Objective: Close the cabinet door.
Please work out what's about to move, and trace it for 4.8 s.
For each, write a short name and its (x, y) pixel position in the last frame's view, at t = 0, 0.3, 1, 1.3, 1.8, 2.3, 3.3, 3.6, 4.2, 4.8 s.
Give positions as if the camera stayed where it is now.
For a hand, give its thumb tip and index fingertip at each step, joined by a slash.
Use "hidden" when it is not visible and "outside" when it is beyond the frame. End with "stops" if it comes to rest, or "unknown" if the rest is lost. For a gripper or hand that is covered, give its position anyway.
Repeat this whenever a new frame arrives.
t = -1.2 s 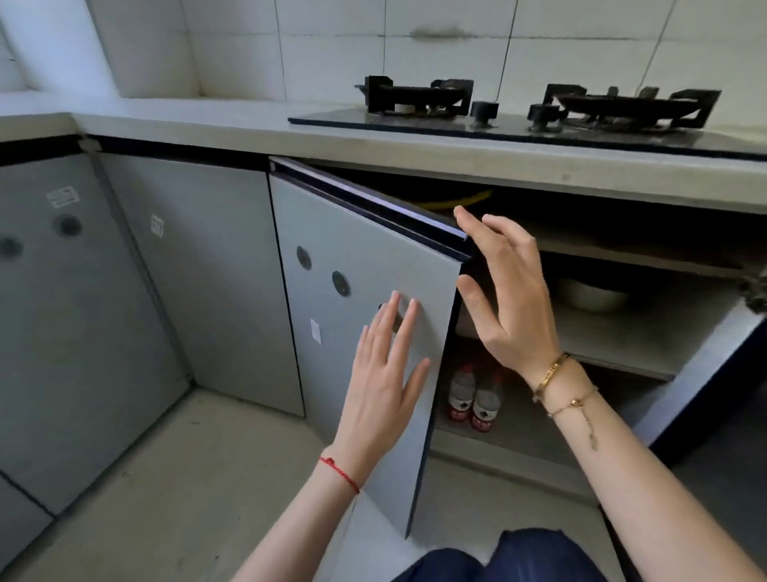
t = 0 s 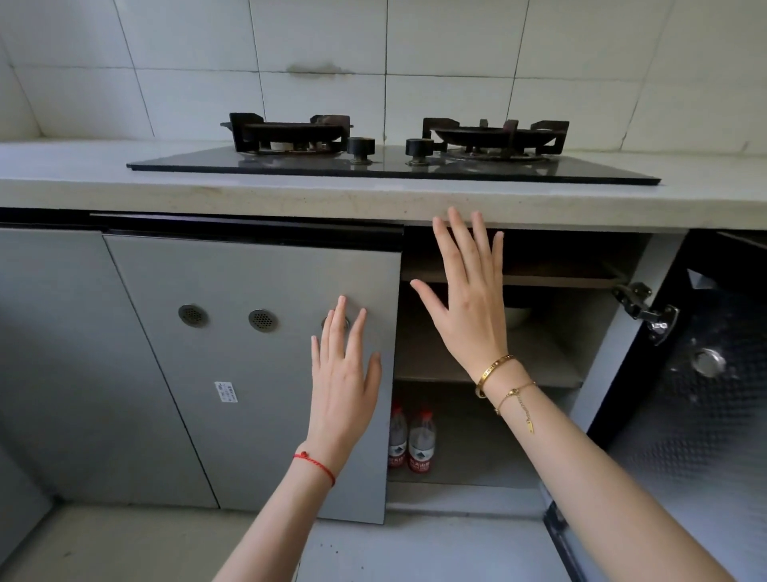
grey cabinet door with round vents: (689, 426) (689, 426) (689, 426) (689, 426) outside (710, 575) (574, 491) (549, 458) (523, 416) (521, 385)
left hand: (372, 352)/(362, 311) (401, 367)/(396, 321) outside outside outside (759, 472)/(720, 350) (507, 443)/(499, 359) (479, 421)/(442, 339) (415, 371)/(372, 317) (390, 351)/(368, 299)
right hand: (418, 272)/(443, 219) (484, 309)/(523, 254) outside unknown

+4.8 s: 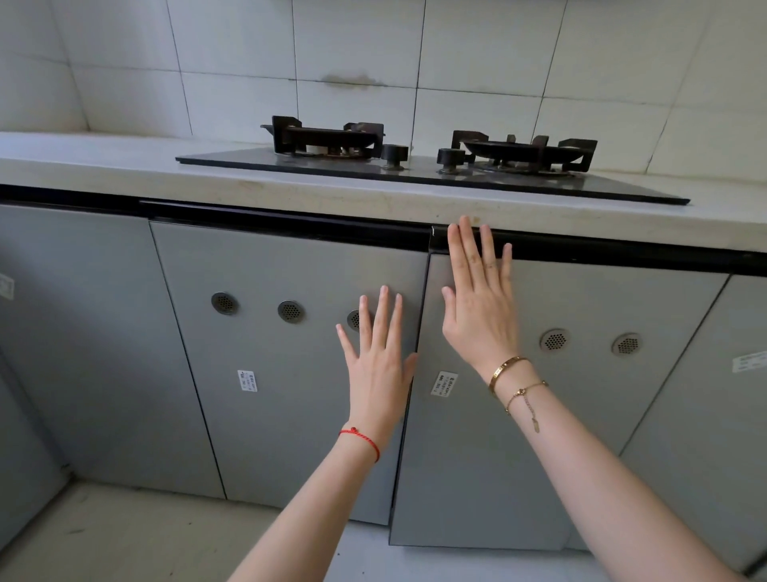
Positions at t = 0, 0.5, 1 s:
left hand: (411, 353)/(394, 299) (396, 347)/(383, 296) (378, 351)/(366, 304)
right hand: (451, 287)/(461, 228) (452, 290)/(467, 245) (441, 324)/(452, 280)

